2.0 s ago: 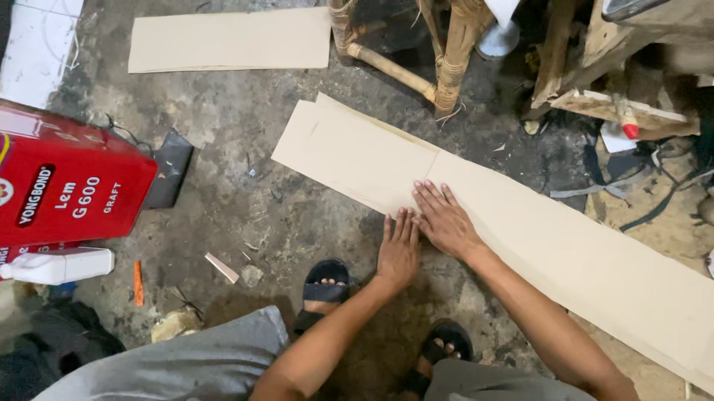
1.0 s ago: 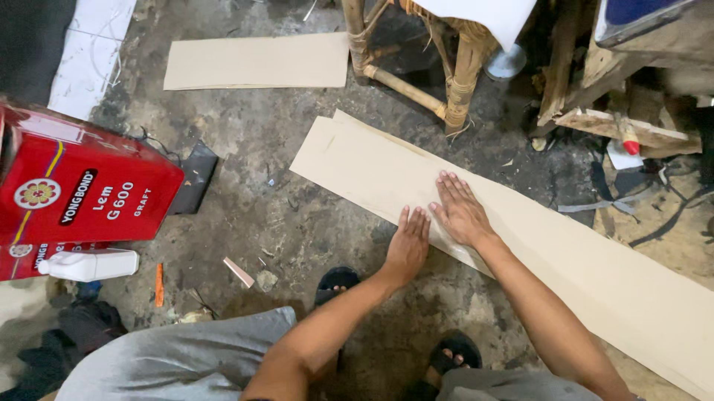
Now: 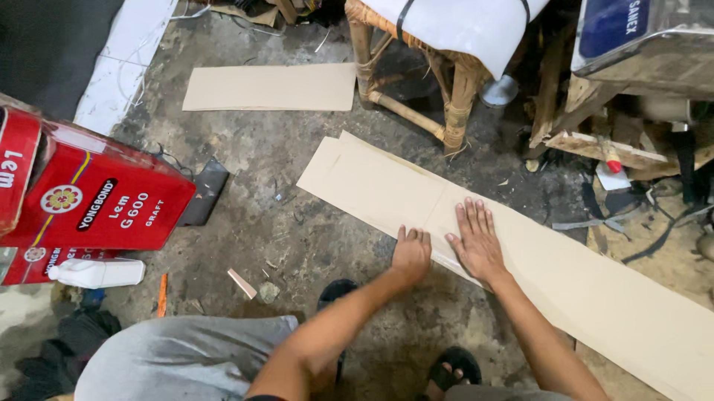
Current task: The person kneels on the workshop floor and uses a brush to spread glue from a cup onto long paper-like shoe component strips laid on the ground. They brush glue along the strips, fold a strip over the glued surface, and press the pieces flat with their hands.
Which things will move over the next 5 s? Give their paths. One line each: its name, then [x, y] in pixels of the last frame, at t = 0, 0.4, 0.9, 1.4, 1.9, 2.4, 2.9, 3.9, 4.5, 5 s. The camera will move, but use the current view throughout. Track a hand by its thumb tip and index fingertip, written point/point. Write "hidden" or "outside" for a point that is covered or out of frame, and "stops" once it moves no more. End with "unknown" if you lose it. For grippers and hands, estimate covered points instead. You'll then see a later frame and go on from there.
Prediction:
left hand: [425, 252]/[422, 233] [331, 142]/[349, 125] [279, 121]/[290, 105] [222, 13]/[224, 4] outside outside outside unknown
right hand: [444, 234]/[459, 200] [492, 197]/[481, 179] [456, 7]/outside [463, 9]/outside [485, 28]/[506, 19] [506, 54]/[523, 42] [491, 40]/[510, 27] [456, 8]/outside [451, 6]/outside outside

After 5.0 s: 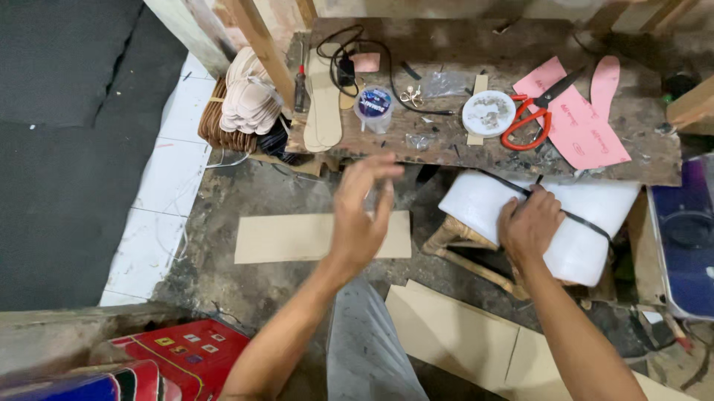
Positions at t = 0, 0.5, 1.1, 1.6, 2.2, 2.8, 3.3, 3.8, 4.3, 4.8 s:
short beige cardboard sheet: [558, 373] [558, 373] [558, 373] [558, 373] [558, 373] [558, 373] outside outside outside outside
left hand: [383, 185]/[395, 168] [408, 317]/[417, 309] [539, 389]/[557, 372] [498, 380]/[500, 356] [477, 376]/[468, 330] [471, 354]/[455, 330] [463, 350]/[451, 351] [467, 345]/[460, 335] [467, 294]/[461, 293] [466, 299]/[462, 304]
right hand: [512, 201]/[533, 187] [515, 191]/[536, 177] outside/[621, 385] [530, 394]/[551, 370] outside outside outside outside/[679, 389] outside/[626, 376] [604, 399]/[624, 374]

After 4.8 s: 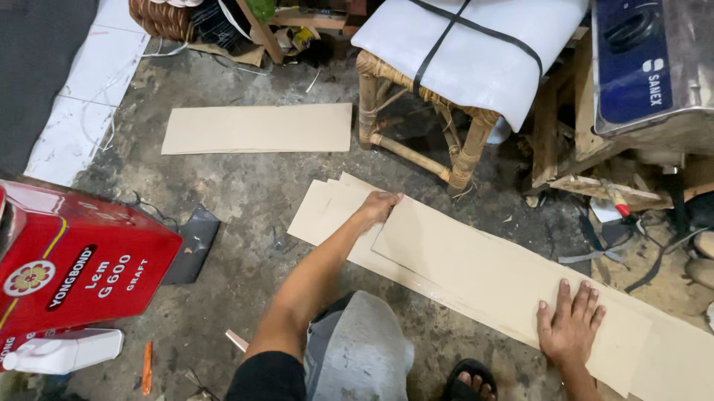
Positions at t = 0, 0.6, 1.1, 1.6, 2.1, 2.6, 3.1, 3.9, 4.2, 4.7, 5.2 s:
short beige cardboard sheet: [508, 281] [495, 282] [488, 268] [424, 234] [224, 136] [223, 116] [257, 140] stops
glue brush with red-tipped handle: [615, 197] [615, 197] [615, 197] [615, 197] [615, 197] [615, 197] [615, 197] [615, 197] [615, 197] [611, 195] outside
left hand: [407, 199]/[404, 208] [387, 245]/[383, 240] [404, 236]/[407, 232] [404, 235]/[399, 221] [231, 151]/[210, 143] [225, 127]/[204, 135] [365, 237]/[362, 213] [416, 274]/[433, 254] [438, 302]/[455, 270] [437, 300]/[456, 267] [424, 296]/[441, 263]
right hand: [543, 305]/[567, 281] [541, 304]/[563, 278] [535, 297]/[571, 270] [528, 285]/[559, 263] [529, 312]/[557, 292] [581, 334]/[616, 321] [545, 359]/[558, 338] [674, 370]/[679, 359] outside [609, 207]/[621, 185] outside

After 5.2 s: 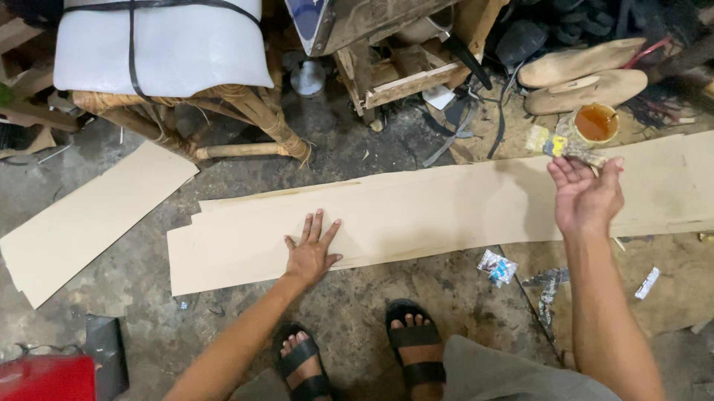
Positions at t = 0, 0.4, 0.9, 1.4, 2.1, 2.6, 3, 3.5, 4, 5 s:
glue brush with red-tipped handle: [569, 149] [509, 176] [488, 191] [484, 190] [660, 143] [641, 123] [702, 151] [701, 164] [510, 181] [625, 140]
left hand: [340, 258]/[338, 220] [318, 249]/[309, 216] [160, 135]/[116, 92] outside [420, 251]/[424, 208] [418, 251]/[425, 207] [410, 255]/[423, 210] [408, 255]/[421, 209] [407, 256]/[419, 210] [400, 252]/[395, 200]
right hand: [613, 157]/[586, 151] [528, 172]/[512, 175] [489, 184]/[483, 184] [480, 181]/[478, 179] [631, 136]/[635, 134] [615, 129]/[625, 121] [678, 142]/[681, 142] [697, 146]/[703, 139] [499, 180]/[501, 182] [622, 142]/[627, 142]

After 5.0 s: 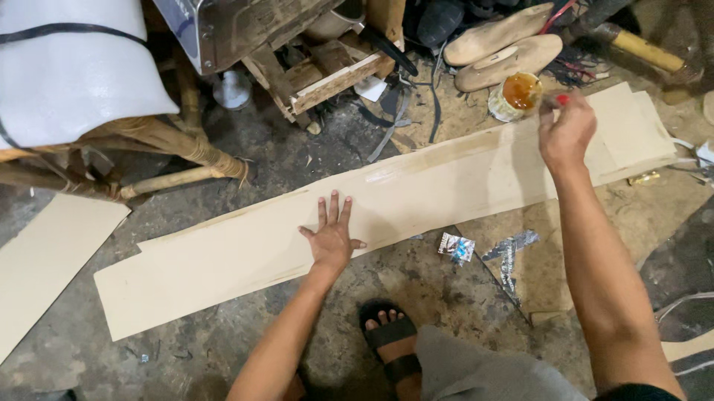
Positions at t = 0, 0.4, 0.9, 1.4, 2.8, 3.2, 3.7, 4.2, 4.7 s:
glue brush with red-tipped handle: [550, 102] [646, 130] [373, 195] [535, 146] [651, 168] [414, 230] [598, 168] [551, 162] [624, 161]
left hand: [363, 249]/[348, 198] [345, 256]/[347, 202] [344, 257]/[345, 201] [339, 258]/[340, 200] stops
right hand: [548, 104]/[552, 104] [630, 110]/[637, 115] [371, 196]/[372, 191] [524, 141]/[534, 146] [634, 152]/[638, 151] [407, 233]/[413, 231] [599, 159]/[599, 163] [537, 157]/[538, 155] [592, 159]/[598, 160]

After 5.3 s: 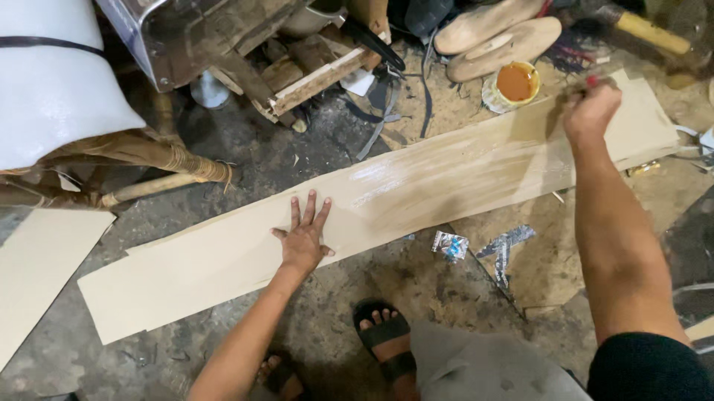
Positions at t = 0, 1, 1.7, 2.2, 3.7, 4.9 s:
long beige cardboard strip: [385, 195] [422, 181] [438, 169] [446, 163] stops
glue brush with red-tipped handle: [580, 89] [566, 97] [516, 94] [446, 139] [530, 66] [203, 227]
left hand: [331, 255]/[329, 200] [409, 220]/[417, 199] [291, 264]/[298, 238] [265, 296]/[264, 254] [264, 295]/[265, 257] [260, 292]/[256, 265]
right hand: [579, 88]/[569, 86] [548, 91]/[568, 85] [504, 101]/[504, 103] [436, 138]/[446, 150] [494, 82]/[503, 86] [195, 231]/[202, 228]

